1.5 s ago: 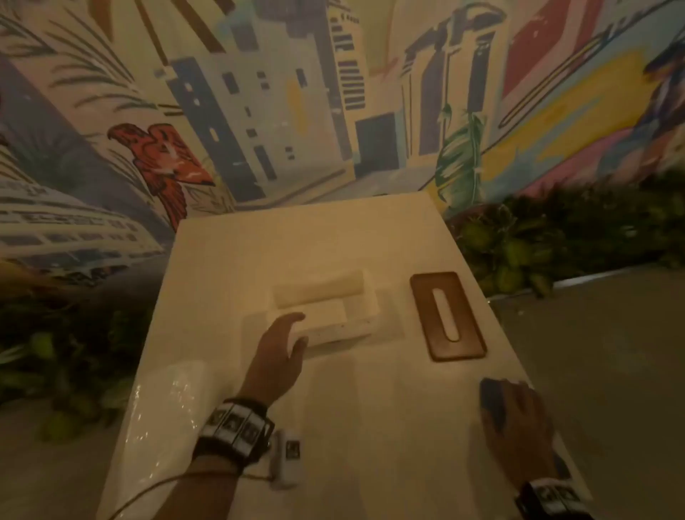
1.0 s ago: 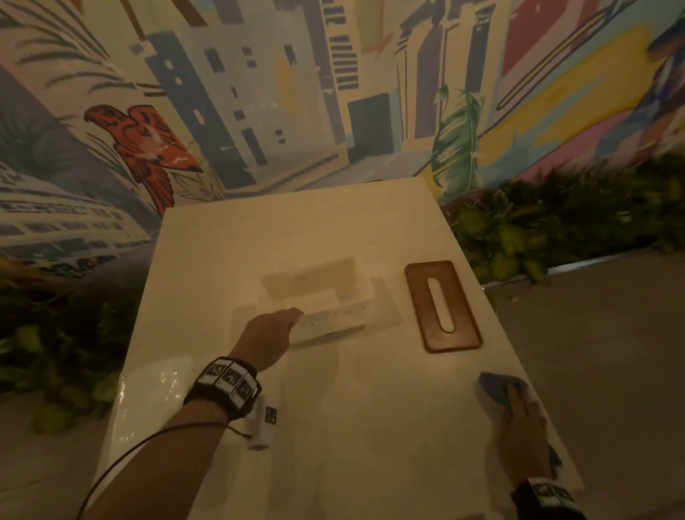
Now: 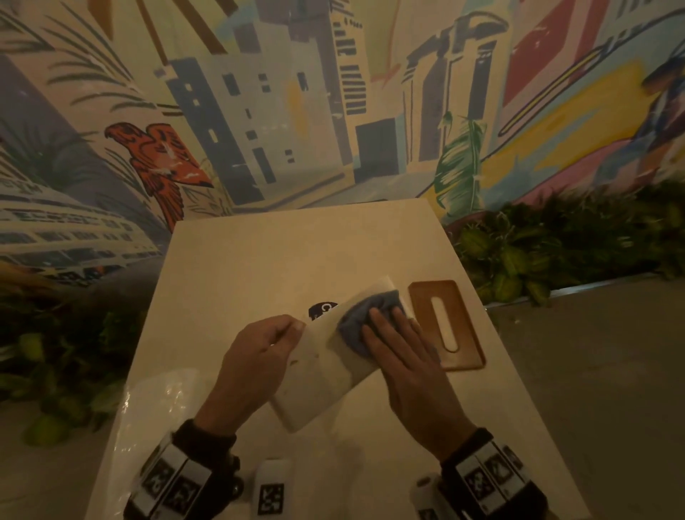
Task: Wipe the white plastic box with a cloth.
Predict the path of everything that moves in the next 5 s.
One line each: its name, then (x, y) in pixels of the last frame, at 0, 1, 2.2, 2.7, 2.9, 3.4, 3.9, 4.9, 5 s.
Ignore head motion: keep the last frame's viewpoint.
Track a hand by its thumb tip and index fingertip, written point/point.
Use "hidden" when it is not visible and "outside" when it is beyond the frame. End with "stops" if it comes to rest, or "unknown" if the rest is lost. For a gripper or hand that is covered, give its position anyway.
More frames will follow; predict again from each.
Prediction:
white plastic box: (330, 359) (357, 325) (347, 332) (338, 331) (344, 335) (367, 325) (334, 329) (330, 315) (326, 346)
blue cloth: (366, 321) (313, 374) (326, 377) (413, 397) (391, 403) (393, 393) (484, 394) (330, 363) (368, 326)
left hand: (298, 322)/(301, 348) (259, 290)/(326, 324) (255, 298)/(316, 334) (301, 330)/(300, 337) (298, 342)/(293, 350) (299, 334)/(322, 323) (275, 330)/(283, 323) (277, 330)/(287, 325) (278, 331)/(287, 334)
right hand: (380, 362)/(368, 323) (327, 427)/(302, 389) (349, 414)/(325, 386) (408, 345)/(413, 323) (379, 380)/(395, 311) (326, 408)/(400, 313) (468, 364)/(470, 340) (344, 414)/(328, 363) (383, 369)/(375, 318)

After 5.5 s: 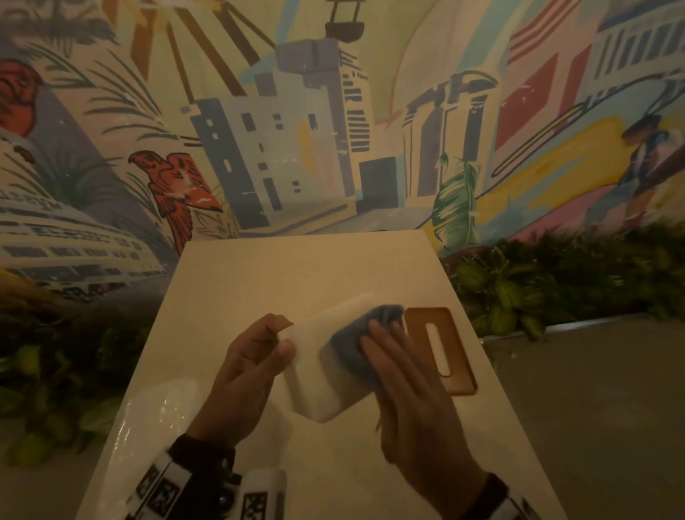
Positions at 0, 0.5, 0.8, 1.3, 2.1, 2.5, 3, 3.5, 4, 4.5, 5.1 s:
white plastic box: (325, 359) (335, 347) (334, 327) (353, 344) (351, 328) (331, 351) (333, 358) (341, 344) (342, 353) (343, 353) (343, 330)
blue cloth: (361, 341) (364, 392) (385, 412) (386, 400) (440, 403) (336, 308) (363, 305) (376, 310) (401, 301) (404, 298) (348, 386)
left hand: (289, 339)/(294, 346) (289, 334)/(293, 339) (279, 322)/(286, 321) (289, 331)/(300, 330) (290, 317)/(304, 330) (298, 320)/(311, 331) (288, 327)/(287, 347) (281, 326)/(281, 347) (274, 340)/(279, 352) (278, 341)/(282, 351) (267, 334)/(272, 344)
right hand: (373, 377)/(367, 334) (377, 418)/(370, 381) (348, 445)/(402, 347) (320, 408)/(398, 332) (411, 394)/(445, 356) (339, 342)/(351, 286) (356, 339)/(356, 297) (376, 344)/(380, 304) (402, 329)/(403, 295) (404, 323)/(405, 293) (364, 417)/(348, 386)

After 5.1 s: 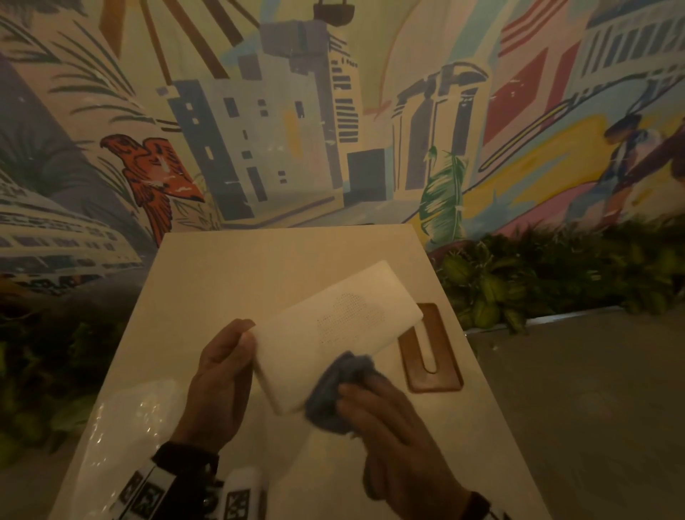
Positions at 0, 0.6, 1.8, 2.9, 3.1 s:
white plastic box: (332, 332) (337, 340) (345, 368) (317, 381) (320, 353)
blue cloth: (337, 391) (373, 423) (375, 307) (318, 330) (364, 334)
left hand: (251, 338)/(256, 346) (249, 365)/(255, 366) (329, 356)/(329, 349) (311, 342)/(312, 335) (300, 349)/(302, 345)
right hand: (354, 423)/(337, 391) (381, 351)/(359, 354) (378, 333)/(381, 283) (324, 373)/(309, 326) (368, 362)/(365, 321)

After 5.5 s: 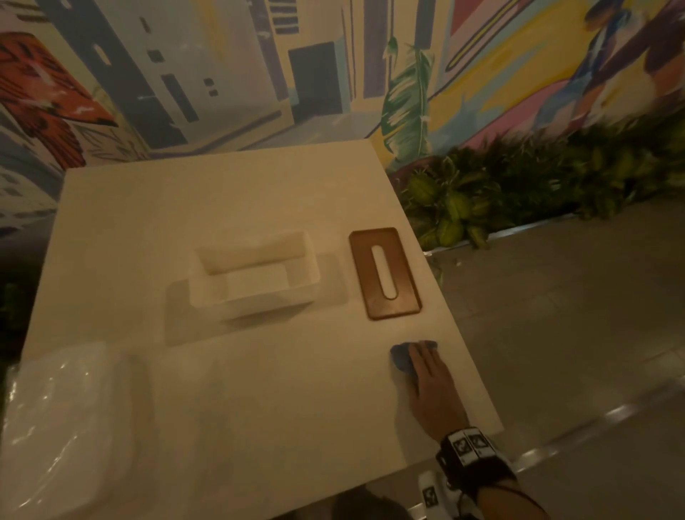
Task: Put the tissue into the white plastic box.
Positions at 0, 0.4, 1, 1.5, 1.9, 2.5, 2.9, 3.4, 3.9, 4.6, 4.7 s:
clear plastic tissue wrapper: (62, 429) (62, 429) (62, 429) (37, 431) outside (43, 395) stops
stack of white tissues: hidden hidden (52, 440) (52, 440) (52, 440) (52, 440) (49, 434) (3, 429) (133, 292) (253, 262) (255, 263)

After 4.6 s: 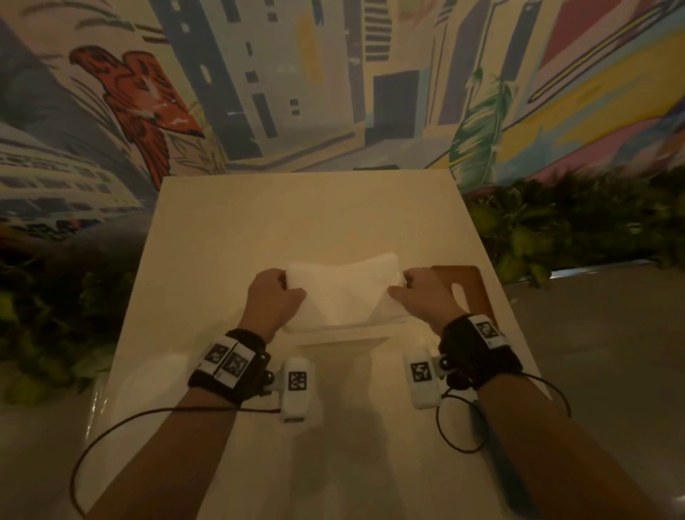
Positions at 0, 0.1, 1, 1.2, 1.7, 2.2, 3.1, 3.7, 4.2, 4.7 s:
stack of white tissues: (344, 293) (343, 293) (341, 308) (342, 309) (348, 306) (348, 306) (348, 306) (348, 306) hidden hidden
stack of white tissues: hidden hidden hidden hidden (130, 435) (130, 435) (121, 449) (123, 440) (188, 340) (317, 311)
left hand: (302, 289)/(298, 283) (302, 290)/(295, 286) (314, 313)/(325, 305) (317, 315)/(326, 305) (213, 398)/(209, 402) (149, 513)/(138, 508) (154, 508)/(143, 507) (133, 499)/(130, 502) (125, 402)/(167, 399) (227, 310)/(273, 304)
right hand: (390, 288)/(395, 294) (387, 286)/(398, 287) (371, 310)/(358, 298) (368, 311)/(359, 300) (223, 352)/(220, 347) (148, 382)/(153, 366) (129, 400)/(142, 358) (125, 401)/(139, 376) (200, 312)/(193, 284) (371, 275)/(367, 264)

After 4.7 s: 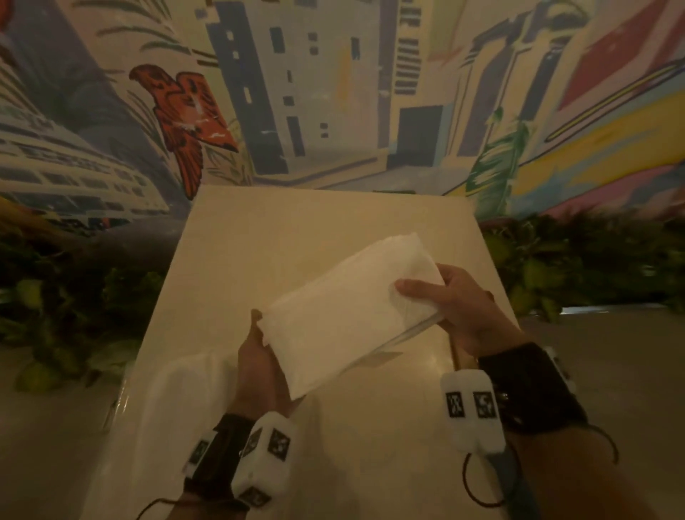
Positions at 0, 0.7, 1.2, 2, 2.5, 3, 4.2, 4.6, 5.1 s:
stack of white tissues: (349, 313) (362, 301) (360, 305) (358, 316) (352, 315) stops
stack of white tissues: hidden hidden hidden hidden hidden (182, 424) (168, 436) (161, 435) (158, 385)
left hand: (262, 307)/(303, 306) (332, 277)/(317, 285) (336, 288)/(311, 285) (319, 304)/(318, 292) (319, 315)/(317, 292) (178, 496)/(179, 473) (177, 508)/(180, 491) (177, 510)/(179, 495) (176, 447)/(172, 449)
right hand: (399, 285)/(396, 275) (395, 296)/(408, 295) (389, 306)/(414, 276) (391, 321)/(377, 307) (375, 315)/(374, 295) (230, 362)/(226, 356) (175, 389)/(177, 363) (159, 403)/(168, 371) (170, 365)/(173, 344)

